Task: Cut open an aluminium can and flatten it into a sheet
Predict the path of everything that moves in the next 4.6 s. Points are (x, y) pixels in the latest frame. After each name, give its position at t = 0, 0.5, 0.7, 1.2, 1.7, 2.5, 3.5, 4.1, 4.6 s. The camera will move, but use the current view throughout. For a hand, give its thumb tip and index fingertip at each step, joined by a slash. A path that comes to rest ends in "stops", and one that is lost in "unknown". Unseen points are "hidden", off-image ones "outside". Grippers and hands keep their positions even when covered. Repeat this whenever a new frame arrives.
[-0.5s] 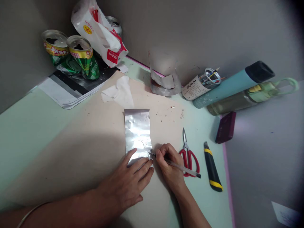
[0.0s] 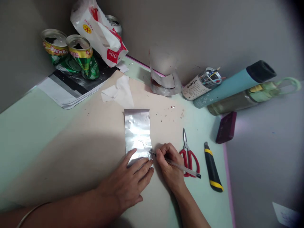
clear ballpoint pen: (176, 165) (176, 165) (176, 164) (175, 164) (175, 164) (175, 165) (180, 160) (173, 170) (169, 171)
left hand: (149, 196)/(153, 170) (148, 197)/(154, 170) (148, 196)/(153, 170) (149, 195)/(153, 169) (149, 196)/(153, 170) (148, 196)/(153, 170) (145, 175)/(152, 169) (139, 173)/(148, 148) (138, 173)/(147, 147)
right hand: (158, 150)/(164, 158) (158, 150)/(164, 159) (158, 149)/(164, 158) (158, 149)/(164, 158) (157, 149)/(164, 158) (157, 150)/(163, 159) (165, 145)/(169, 155) (155, 156)/(161, 166) (151, 158)/(158, 167)

